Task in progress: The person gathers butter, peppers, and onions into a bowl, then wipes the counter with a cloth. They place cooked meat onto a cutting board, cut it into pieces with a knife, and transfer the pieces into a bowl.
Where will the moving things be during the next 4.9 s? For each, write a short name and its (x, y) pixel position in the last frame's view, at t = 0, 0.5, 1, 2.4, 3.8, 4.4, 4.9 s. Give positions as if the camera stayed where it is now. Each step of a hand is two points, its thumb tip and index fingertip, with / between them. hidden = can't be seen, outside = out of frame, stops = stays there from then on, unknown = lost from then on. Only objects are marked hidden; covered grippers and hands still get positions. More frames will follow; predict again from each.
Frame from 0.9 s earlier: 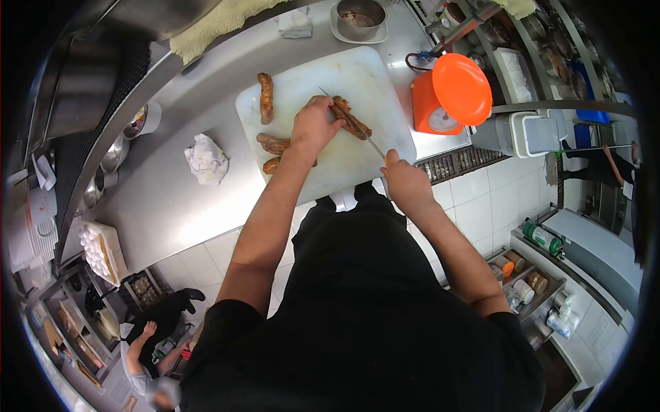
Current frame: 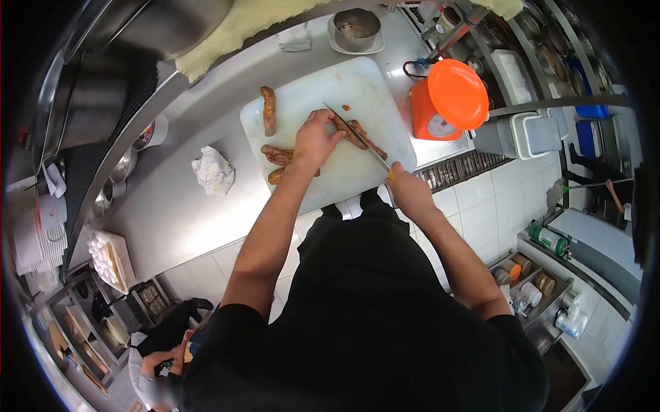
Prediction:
yellow-handled knife: (369, 146) (390, 145) (403, 158) (373, 137) (365, 161) (343, 144) (400, 162)
left hand: (342, 134)/(332, 118) (346, 148)/(347, 120) (359, 152)/(352, 133) (362, 145)/(357, 128) (337, 157)/(331, 142) (335, 154)/(329, 142) (366, 133)/(349, 104)
right hand: (388, 181)/(397, 175) (400, 182)/(411, 180) (411, 193)/(421, 192) (386, 167)/(394, 163) (385, 197)/(395, 190) (359, 175)/(367, 167) (398, 186)/(407, 190)

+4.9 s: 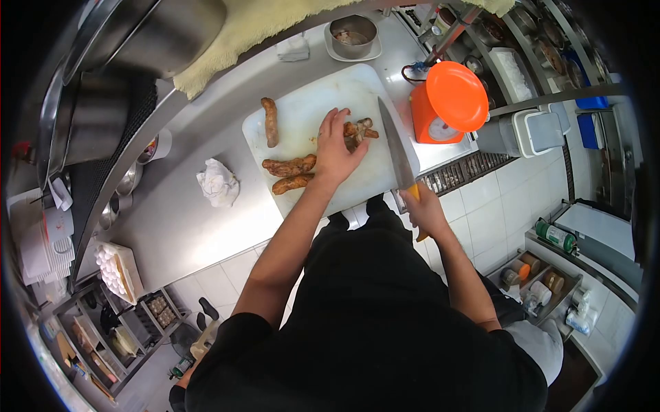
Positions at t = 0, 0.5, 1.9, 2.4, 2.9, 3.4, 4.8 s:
yellow-handled knife: (402, 168) (365, 172) (378, 128) stops
cooked brown meat: (357, 132) (352, 127) (268, 139) (254, 148) (243, 169) (247, 167) (310, 131)
left hand: (367, 141)/(348, 112) (361, 127)/(355, 112) (252, 134)/(251, 127) (237, 139)/(240, 132) (224, 162)/(229, 154) (227, 163)/(234, 148) (247, 154)/(253, 137)
right hand: (401, 192)/(410, 196) (364, 196)/(376, 198) (368, 163)/(377, 150) unknown

